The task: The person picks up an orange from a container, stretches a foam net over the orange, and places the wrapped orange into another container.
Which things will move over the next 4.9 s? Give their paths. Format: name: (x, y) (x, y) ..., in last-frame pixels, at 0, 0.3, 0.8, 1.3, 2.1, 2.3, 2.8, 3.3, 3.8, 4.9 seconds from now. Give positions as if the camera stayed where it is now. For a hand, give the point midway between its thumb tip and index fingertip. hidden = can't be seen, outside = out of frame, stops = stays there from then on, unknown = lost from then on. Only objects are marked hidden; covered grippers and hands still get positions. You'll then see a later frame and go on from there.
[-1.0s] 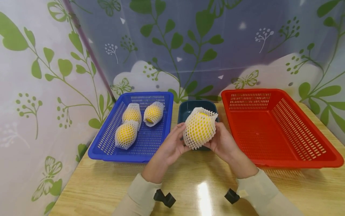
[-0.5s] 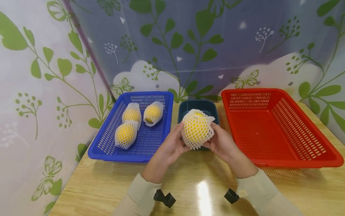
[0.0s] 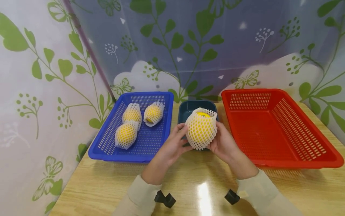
orange in white foam net: (201, 128) (202, 132) (198, 137) (195, 141) (197, 149) (198, 150) (200, 153) (202, 155) (200, 157) (158, 126)
left hand: (187, 124) (185, 120) (196, 129) (190, 130) (191, 137) (191, 138) (192, 142) (194, 143) (193, 145) (154, 120)
right hand: (206, 119) (205, 122) (202, 126) (201, 135) (201, 138) (202, 138) (204, 143) (204, 143) (202, 144) (196, 131)

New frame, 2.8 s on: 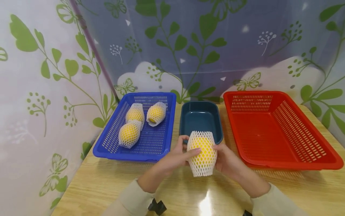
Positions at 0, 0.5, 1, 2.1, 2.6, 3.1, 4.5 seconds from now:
orange in white foam net: (202, 153) (203, 155) (202, 157) (162, 126) (135, 120) (142, 122) (151, 134)
left hand: (195, 142) (196, 143) (195, 145) (157, 120) (130, 114) (140, 116) (155, 125)
right hand: (206, 143) (206, 143) (204, 144) (199, 131) (176, 133) (157, 142) unknown

